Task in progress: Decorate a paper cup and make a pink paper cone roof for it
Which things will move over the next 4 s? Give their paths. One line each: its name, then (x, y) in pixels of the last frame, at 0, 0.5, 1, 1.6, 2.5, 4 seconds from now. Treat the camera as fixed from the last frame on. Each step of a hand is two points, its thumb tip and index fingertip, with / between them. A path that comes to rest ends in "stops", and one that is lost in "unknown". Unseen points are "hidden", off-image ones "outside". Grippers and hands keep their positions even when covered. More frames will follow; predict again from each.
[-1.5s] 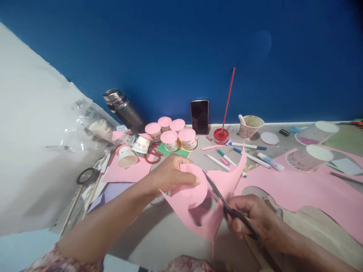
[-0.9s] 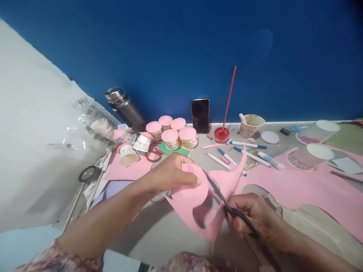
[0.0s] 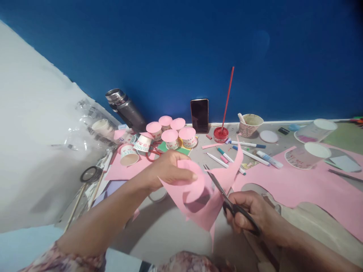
black-handled scissors: (225, 198) (240, 192) (242, 171) (235, 179) (246, 173) (227, 191)
pink paper circle: (191, 181) (175, 223) (211, 192) (217, 202) (221, 180) (200, 185)
left hand: (196, 178)/(186, 177) (187, 211)/(176, 205) (217, 190)/(209, 169) (224, 200)/(215, 167) (217, 185)/(212, 189) (200, 182)/(198, 172)
right hand: (228, 228)/(234, 226) (238, 221)/(227, 208) (234, 191)/(228, 177) (226, 200)/(229, 187) (229, 188)/(236, 178) (228, 210)/(232, 212)

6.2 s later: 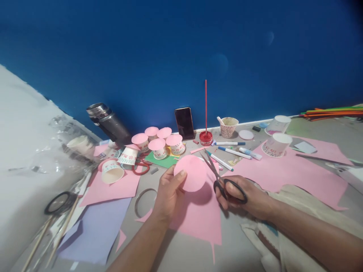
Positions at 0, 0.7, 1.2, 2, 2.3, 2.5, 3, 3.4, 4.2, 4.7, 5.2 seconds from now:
black-handled scissors: (219, 178) (233, 164) (222, 169) (217, 192) (217, 193) (217, 193) (216, 194) (216, 194) (216, 195) (218, 176) (221, 172)
pink paper circle: (191, 173) (212, 173) (199, 180) (191, 195) (190, 197) (190, 197) (189, 198) (188, 198) (187, 199) (192, 189) (208, 194)
left hand: (188, 169)/(189, 162) (209, 183)/(204, 184) (191, 176)/(186, 180) (192, 181)/(183, 184) (192, 183)/(184, 185) (191, 184)/(183, 186) (190, 183)/(181, 186) (190, 183)/(180, 187) (190, 183)/(179, 187) (192, 178)/(183, 182) (207, 182)/(199, 185)
right hand: (225, 183)/(221, 200) (218, 184)/(219, 174) (225, 177)/(219, 186) (225, 205)/(227, 211) (225, 206)/(229, 214) (225, 206)/(229, 214) (223, 205)/(229, 214) (221, 206)/(227, 214) (216, 209)/(231, 214) (217, 185)/(222, 195) (216, 195)/(222, 185)

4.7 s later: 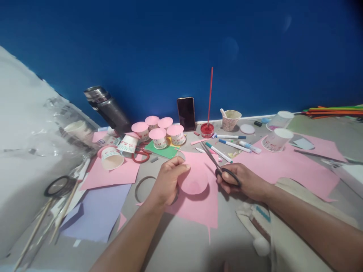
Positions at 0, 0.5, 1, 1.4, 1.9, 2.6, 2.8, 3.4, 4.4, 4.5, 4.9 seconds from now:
black-handled scissors: (218, 167) (222, 163) (226, 156) (226, 156) (226, 156) (230, 153) (229, 153) (227, 155) (227, 152) stops
pink paper circle: (193, 178) (208, 183) (212, 175) (213, 175) (213, 174) (216, 169) stops
left hand: (193, 167)/(184, 171) (208, 171)/(199, 175) (193, 156)/(199, 170) (191, 154)/(199, 169) (188, 154)/(199, 170) (185, 150)/(198, 169) stops
right hand: (218, 174)/(221, 185) (216, 184)/(222, 176) (220, 176)/(225, 169) (220, 175)/(226, 170) (220, 173)/(226, 168) (222, 169)/(227, 166) (223, 168)/(229, 165) (221, 170)/(226, 166) (221, 169)/(227, 165) (222, 169)/(228, 165) (224, 168)/(228, 163)

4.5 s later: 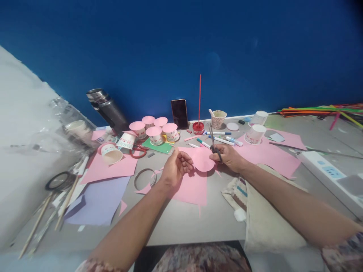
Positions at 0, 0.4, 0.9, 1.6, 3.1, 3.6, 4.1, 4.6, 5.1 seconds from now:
pink paper circle: (204, 159) (204, 158) (203, 157) (203, 158) hidden (205, 163) (203, 162) (201, 163) (191, 154)
left hand: (177, 144)/(188, 159) (178, 146)/(189, 160) (181, 146)/(191, 161) (186, 150)/(194, 164) (161, 149)/(174, 163) (157, 155)/(171, 168) (190, 153)/(192, 161) (197, 162)/(189, 167) (187, 159)/(184, 162)

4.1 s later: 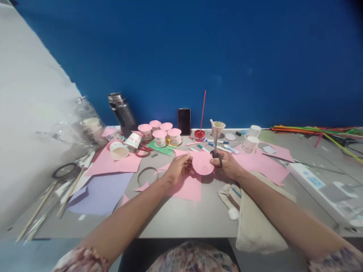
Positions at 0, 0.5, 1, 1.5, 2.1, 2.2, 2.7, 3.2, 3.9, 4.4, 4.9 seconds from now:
black-handled scissors: (216, 150) (213, 153) (217, 147) (256, 126) (264, 130) (262, 131) (260, 133) (257, 133) (257, 133) (257, 132) (263, 132)
pink paper circle: (203, 163) (202, 164) (194, 155) (260, 184) (257, 208) (256, 208) (261, 202) (256, 206) (255, 191) (250, 169) (275, 214)
left hand: (193, 153)/(194, 161) (198, 162)/(190, 167) (190, 158)/(187, 161) (242, 187)/(248, 193) (273, 270)/(269, 206) (270, 268)/(266, 205) (266, 246)/(263, 185) (259, 248)/(265, 203) (246, 186)/(249, 191) (250, 178)/(255, 178) (280, 266)/(283, 218)
right hand: (209, 161)/(213, 160) (208, 164)/(211, 162) (211, 158)/(212, 155) (244, 131)/(248, 134) (252, 133)/(254, 137) (250, 134)/(252, 138) (248, 136)/(251, 139) (246, 138)/(249, 141) (247, 137)/(249, 141) (248, 138)/(250, 142) (252, 135)/(254, 139)

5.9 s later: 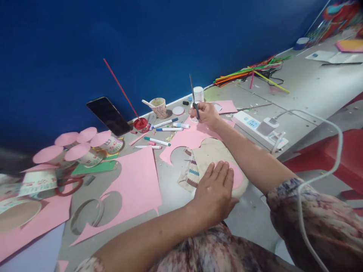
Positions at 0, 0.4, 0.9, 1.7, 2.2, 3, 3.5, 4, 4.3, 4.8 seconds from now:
black-handled scissors: (195, 101) (191, 106) (190, 105) (128, 146) (144, 145) (145, 152) (144, 149) (149, 142) (146, 144) (147, 148)
pink paper circle: (230, 176) (229, 175) (227, 173) (124, 173) (137, 166) (136, 183) (130, 170) (134, 164) (138, 182) (134, 172)
left hand: (237, 198)/(233, 170) (236, 194)/(231, 172) (225, 182)/(227, 178) (115, 173)/(115, 184) (119, 178)/(121, 165) (124, 178)/(123, 190) (122, 175)/(118, 186) (133, 177)/(140, 177) (133, 196)/(137, 190) (130, 179)/(134, 175)
right hand: (186, 110)/(192, 113) (184, 115)/(190, 117) (183, 115)/(190, 117) (123, 168)/(136, 158) (136, 161)/(150, 158) (140, 173)/(146, 164) (136, 166)/(148, 162) (137, 163)/(150, 160) (137, 165)/(146, 158) (139, 164)/(148, 157)

